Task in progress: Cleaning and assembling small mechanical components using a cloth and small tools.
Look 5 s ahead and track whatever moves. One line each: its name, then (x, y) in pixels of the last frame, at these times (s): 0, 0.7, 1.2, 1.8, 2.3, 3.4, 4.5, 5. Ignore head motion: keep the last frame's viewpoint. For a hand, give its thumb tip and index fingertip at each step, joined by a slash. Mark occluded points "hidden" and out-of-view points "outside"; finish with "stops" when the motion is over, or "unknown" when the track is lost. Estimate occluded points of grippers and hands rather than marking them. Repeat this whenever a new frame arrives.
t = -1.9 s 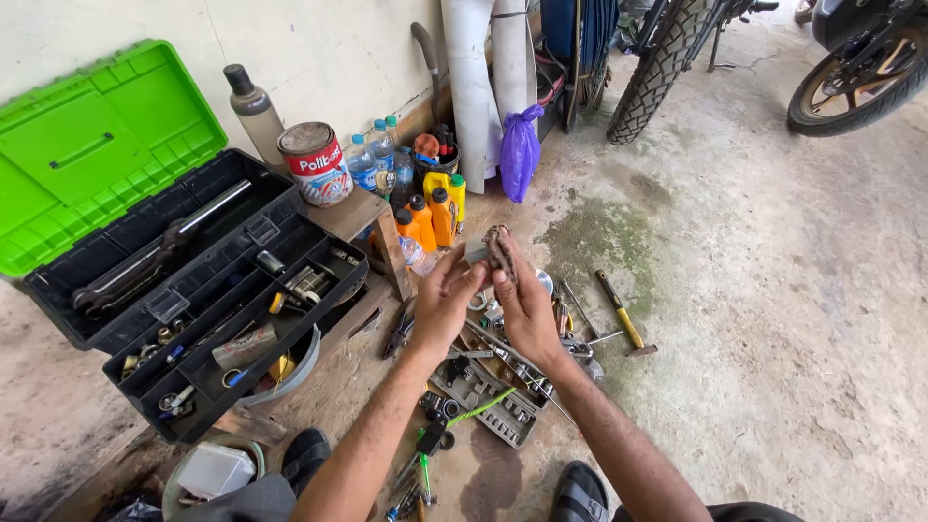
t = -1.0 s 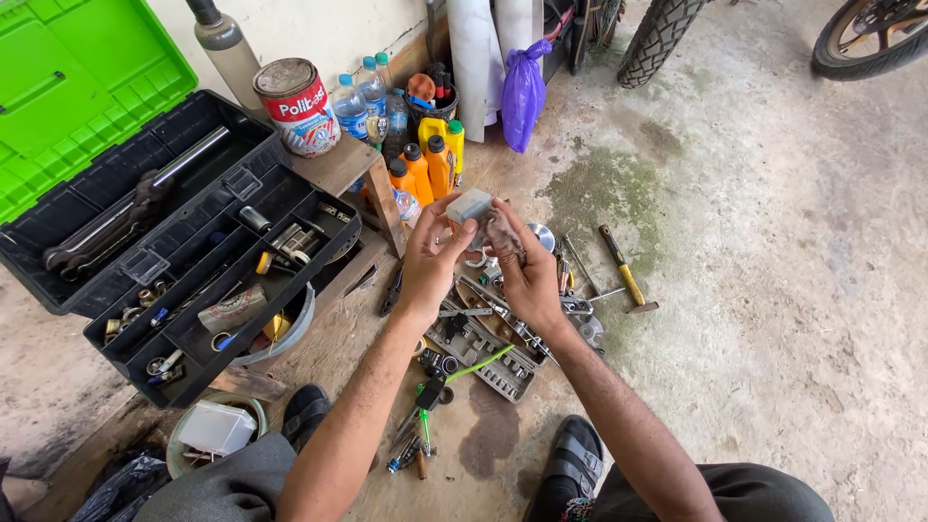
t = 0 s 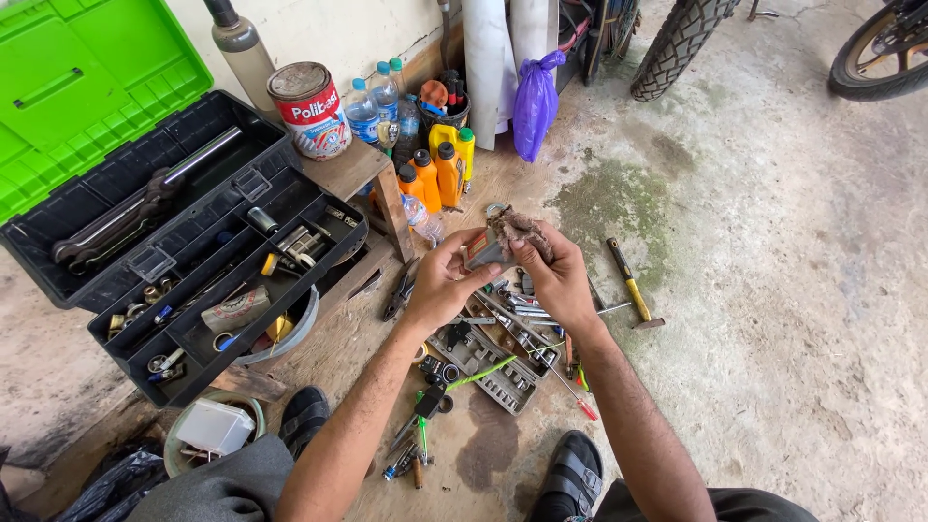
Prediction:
brown cleaning cloth: (519, 235) (481, 244) (511, 241) (506, 253) (534, 240) (528, 234) (491, 272) (504, 261)
small translucent plastic case: (487, 252) (448, 226) (447, 227) (470, 239) (498, 257) (507, 276) (466, 251) (496, 297)
left hand: (496, 270)/(490, 232) (451, 245)/(435, 216) (443, 240)/(442, 210) (478, 263)/(478, 219) (506, 284)/(498, 227) (515, 299)/(505, 246) (464, 262)/(476, 243) (494, 312)/(499, 299)
right hand: (517, 243)/(509, 226) (477, 267)/(482, 229) (515, 246)/(507, 223) (494, 262)/(501, 226) (526, 254)/(515, 246) (531, 236)/(522, 218) (483, 277)/(497, 240) (505, 261)/(490, 272)

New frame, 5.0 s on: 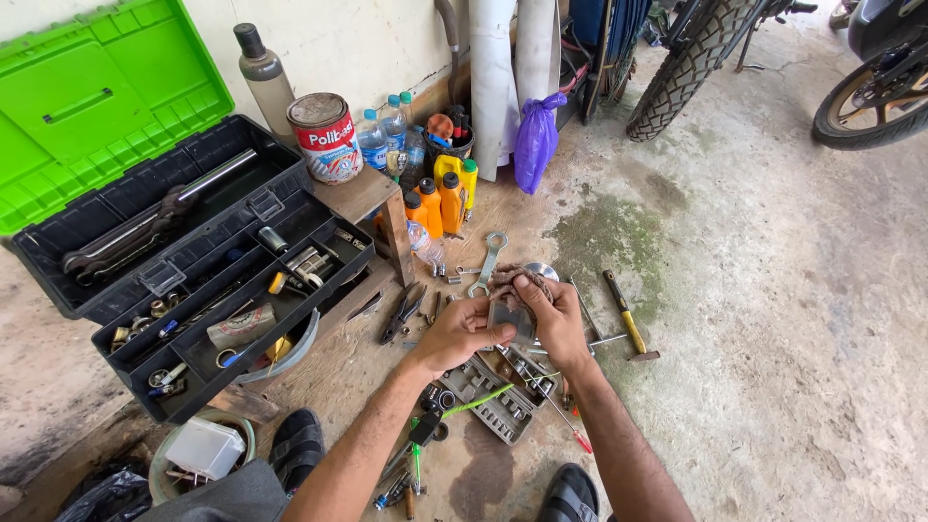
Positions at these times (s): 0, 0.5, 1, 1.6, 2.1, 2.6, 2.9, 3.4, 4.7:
brown cleaning cloth: (519, 283) (522, 262) (498, 278) (527, 280) (519, 295) (535, 294) (536, 291) (536, 283) (514, 327)
small translucent plastic case: (510, 318) (500, 300) (468, 289) (492, 286) (496, 320) (506, 322) (505, 324) (499, 312) (495, 335)
left hand: (509, 332)/(513, 320) (498, 310)/(506, 292) (478, 292)/(480, 277) (503, 304)/(502, 284) (516, 326)/(502, 302) (527, 337)/(512, 312) (524, 342)/(511, 317) (510, 330)/(501, 307) (489, 344)/(488, 318)
right hand: (520, 283)/(505, 294) (535, 274)/(511, 271) (497, 289)/(505, 260) (514, 285)/(519, 260) (495, 298)/(508, 285) (519, 286)/(523, 296) (520, 283)/(522, 298) (519, 282)/(509, 285) (484, 357)/(503, 322)

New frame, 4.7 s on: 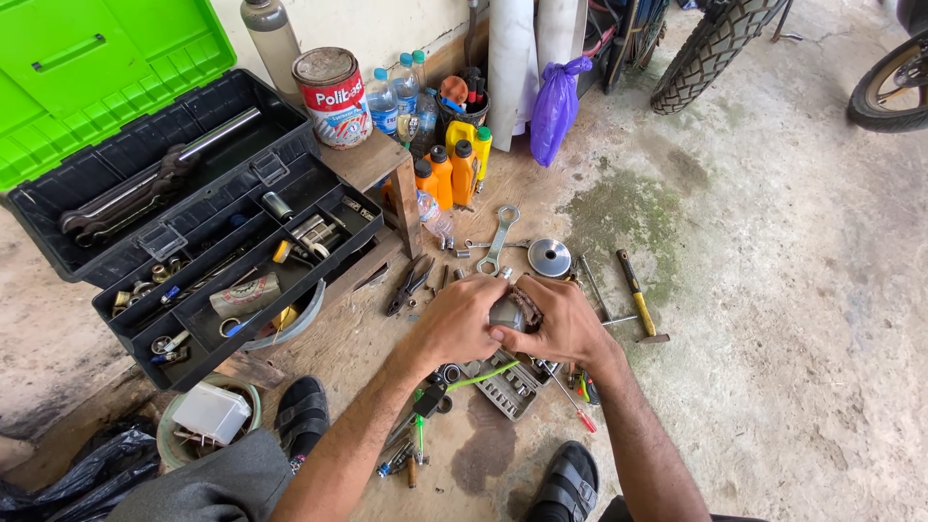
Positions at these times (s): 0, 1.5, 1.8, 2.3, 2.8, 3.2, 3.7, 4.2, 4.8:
brown cleaning cloth: (526, 307) (549, 302) (551, 300) (542, 279) (516, 291) (503, 301) (505, 302) (513, 320) (509, 331)
small translucent plastic case: (506, 315) (493, 313) (502, 308) (486, 290) (458, 289) (446, 306) (457, 297) (477, 301) (473, 313)
translucent plastic case lid: hidden (538, 303) (535, 308) (528, 282) (493, 278) (483, 304) (493, 305) (500, 313) (496, 323)
bunch of small dark bolts and clips: hidden hidden (508, 315) (489, 296) (456, 293) (440, 308) (451, 297) (470, 300) hidden
left hand: (499, 323)/(500, 297) (509, 327)/(508, 304) (522, 324)/(516, 292) (510, 306)/(504, 272) (488, 308)/(485, 260) (474, 313)/(480, 280) (483, 310)/(482, 274) (496, 318)/(505, 284) (487, 325)/(486, 293)
right hand: (494, 337)/(515, 302) (526, 317)/(525, 302) (520, 329)/(529, 298) (516, 296)/(516, 282) (499, 304)/(496, 252) (483, 296)/(487, 281) (493, 286)/(485, 273) (503, 290)/(485, 299) (498, 303)/(483, 307)

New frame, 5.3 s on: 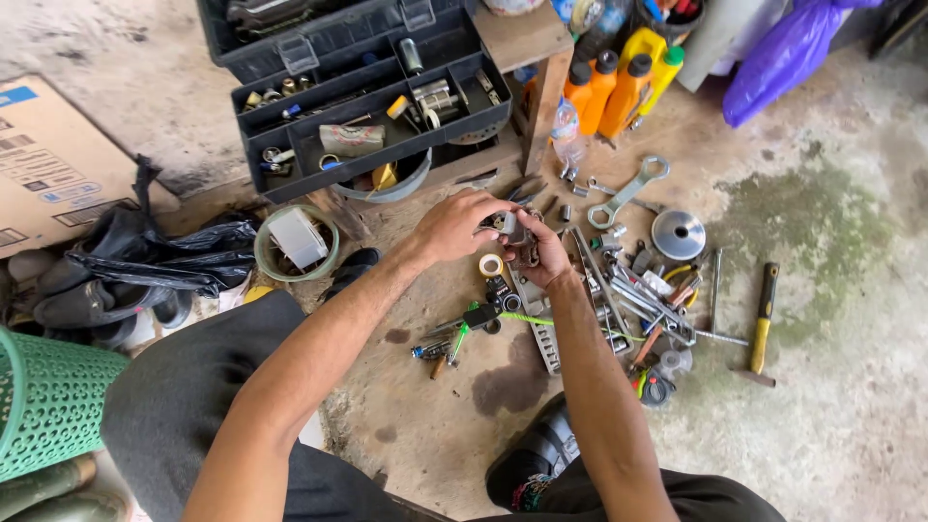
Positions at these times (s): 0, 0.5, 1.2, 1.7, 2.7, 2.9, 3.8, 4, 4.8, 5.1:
brown cleaning cloth: (526, 244) (502, 196) (457, 191) (372, 239) (340, 352) (349, 348) (396, 290) (440, 282) (506, 262) (501, 254)
small translucent plastic case: (500, 223) (481, 196) (419, 205) (337, 248) hidden hidden (364, 295) (393, 291) (468, 260) (472, 253)
left hand: (497, 237)/(513, 206) (480, 213)/(486, 183) (418, 221)/(416, 190) (334, 260)/(334, 239) (304, 342)/(305, 329) (310, 344)/(308, 325) (361, 307)/(363, 287) (393, 302)/(397, 279) (468, 270)/(469, 253) (472, 260)/(472, 244)
right hand: (523, 212)/(511, 211) (492, 206)/(501, 191) (448, 206)/(451, 185) (369, 250)/(364, 237) (342, 363)/(337, 349) (349, 354)/(343, 343) (391, 300)/(394, 286) (430, 291)/(439, 278) (498, 273)/(508, 262) (495, 260)/(500, 249)

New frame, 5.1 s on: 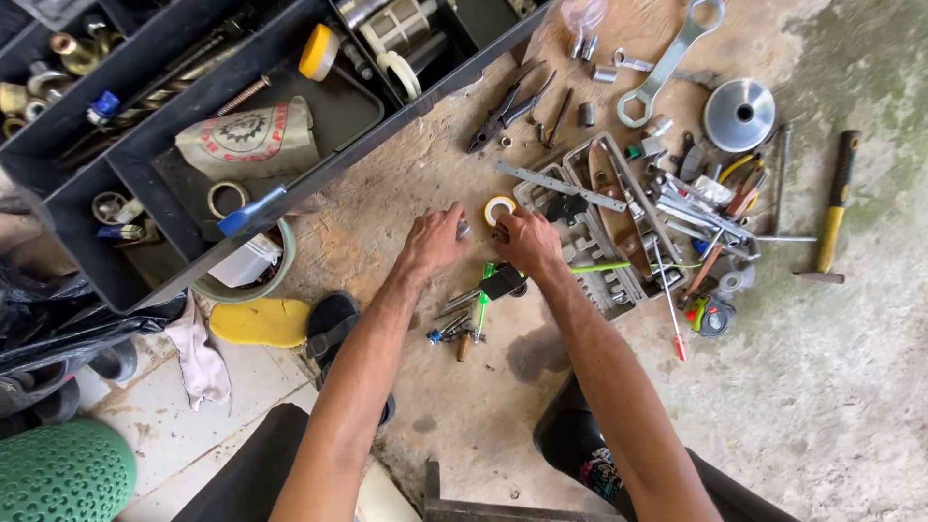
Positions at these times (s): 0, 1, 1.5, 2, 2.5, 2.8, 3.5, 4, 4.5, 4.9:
brown cleaning cloth: (502, 232) (485, 217) (477, 227) (488, 222) (496, 221) (503, 243) (513, 237) (527, 223) (517, 215) (511, 213)
small translucent plastic case: (461, 229) (451, 227) (447, 233) (454, 227) (465, 225) (474, 222) (484, 221) (454, 227) (455, 248) (463, 255)
left hand: (463, 240)/(458, 215) (460, 242)/(453, 211) (457, 253)/(458, 225) (461, 244)/(465, 216) (457, 237)/(473, 207) (461, 233)/(477, 206) (470, 233)/(488, 208) (455, 243)/(460, 209) (473, 263)/(458, 229) (457, 241)/(443, 210)
right hand: (495, 243)/(499, 225) (490, 234)/(486, 223) (470, 237)/(469, 223) (471, 229)/(482, 224) (485, 221)/(486, 214) (494, 216)/(480, 210) (510, 207)/(502, 208) (517, 206)/(513, 209) (499, 213)/(501, 213) (495, 213)/(502, 210)

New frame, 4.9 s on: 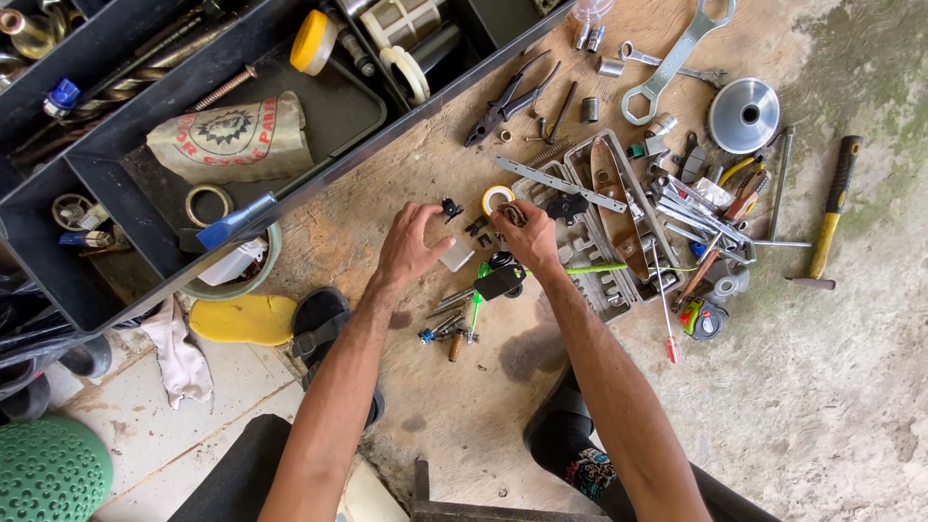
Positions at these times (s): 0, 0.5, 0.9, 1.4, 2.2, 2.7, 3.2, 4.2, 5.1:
brown cleaning cloth: (510, 216) (513, 215) (512, 219) (506, 226) hidden hidden (499, 207) (534, 273) (532, 299)
left hand: (452, 243)/(438, 209) (458, 229)/(451, 197) (456, 235)/(447, 219) (458, 234)/(454, 204) (460, 225)/(462, 201) (469, 232)/(468, 208) (470, 235)/(465, 209) (504, 240)/(515, 230) (508, 278)/(509, 270)
right hand: (494, 215)/(501, 212) (498, 217)/(508, 212) (500, 223)/(507, 208) (497, 232)/(505, 218) (494, 211)/(498, 204) (493, 217)/(492, 211) (491, 212)/(491, 202) (544, 250)/(538, 222) (510, 304)/(514, 284)

